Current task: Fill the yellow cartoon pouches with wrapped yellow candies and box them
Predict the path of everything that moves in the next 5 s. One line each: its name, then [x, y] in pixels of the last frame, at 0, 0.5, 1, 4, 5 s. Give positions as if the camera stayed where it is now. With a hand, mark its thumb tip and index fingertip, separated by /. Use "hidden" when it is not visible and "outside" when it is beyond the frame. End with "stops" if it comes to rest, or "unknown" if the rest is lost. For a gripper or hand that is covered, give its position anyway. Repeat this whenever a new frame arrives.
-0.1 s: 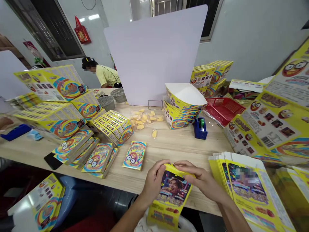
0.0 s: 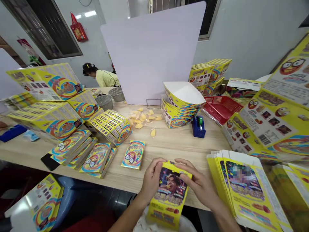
yellow cartoon pouch box: [169, 195] [158, 183] [156, 181] hidden hidden
left hand: [161, 161]/[166, 162] [149, 154]/[152, 155] [149, 156]/[149, 155] unknown

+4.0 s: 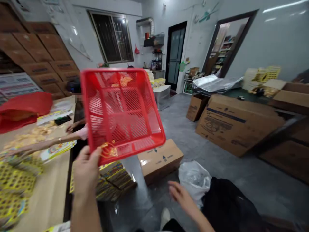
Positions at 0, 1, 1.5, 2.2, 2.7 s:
red plastic basket: [123, 115] [232, 106] [207, 90] [168, 83] [139, 81]
left hand: [98, 148]/[98, 146] [212, 124]/[214, 124] [198, 105]/[197, 106] [167, 94]/[167, 94] [137, 88]/[138, 88]
right hand: [170, 184]/[166, 182] [244, 127]/[243, 127] [216, 100]/[215, 100] [176, 85]/[174, 86] [146, 84]/[145, 86]

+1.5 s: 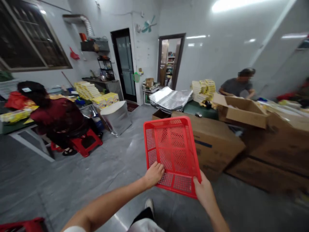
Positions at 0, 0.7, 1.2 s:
red plastic basket: [171, 155] [108, 127] [43, 128]
left hand: [163, 171]/[162, 172] [110, 138]/[109, 139] [30, 141]/[38, 138]
right hand: [194, 176]/[190, 167] [121, 122]/[120, 123] [63, 125]/[64, 126]

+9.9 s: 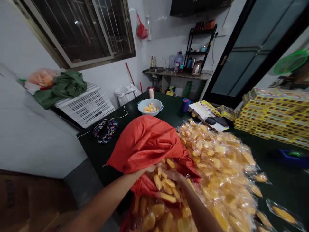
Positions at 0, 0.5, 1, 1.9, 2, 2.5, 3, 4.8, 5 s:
red plastic basket: [145, 222] [145, 222] [145, 222] outside outside outside outside hidden hidden
heap of wrapped yellow candies: hidden hidden [175, 226] outside [178, 231] outside outside hidden hidden

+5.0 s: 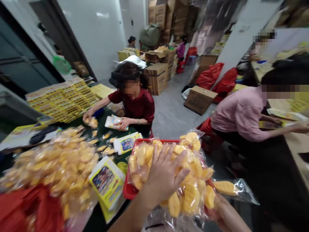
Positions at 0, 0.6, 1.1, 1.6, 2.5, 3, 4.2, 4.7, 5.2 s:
red plastic basket: [167, 175] [199, 97] [190, 70] [189, 58] [204, 51] [216, 53] [269, 55] [303, 54] outside
heap of wrapped yellow candies: [173, 174] [197, 104] [190, 77] [189, 64] [205, 54] [218, 54] [274, 56] outside outside
left hand: [189, 171]/[188, 153] [211, 87]/[210, 85] [197, 65]/[198, 64] [194, 53]/[195, 53] [210, 43]/[212, 44] [222, 44]/[225, 44] [285, 43]/[288, 45] outside outside
right hand: [201, 195]/[197, 189] [214, 108]/[212, 108] [199, 78]/[199, 79] [195, 65]/[195, 65] [206, 54]/[207, 54] [214, 54]/[217, 55] [270, 57]/[273, 57] [306, 58]/[304, 59] [306, 61]/[304, 61]

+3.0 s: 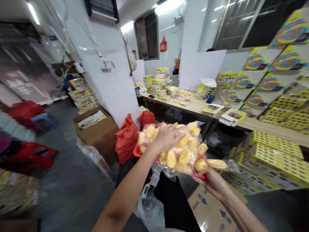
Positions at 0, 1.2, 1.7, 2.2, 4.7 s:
red plastic basket: [170, 151] [185, 94] [185, 82] [185, 78] [229, 84]
heap of wrapped yellow candies: [174, 147] [187, 90] [188, 80] [189, 81] [191, 77]
left hand: [185, 134]/[185, 126] [193, 77]/[194, 78] [186, 68]/[185, 68] [185, 68]/[185, 68] [185, 80]/[185, 82]
right hand: [196, 173]/[195, 162] [196, 94]/[196, 92] [191, 83]/[189, 84] [186, 84]/[184, 84] [219, 90]/[219, 91]

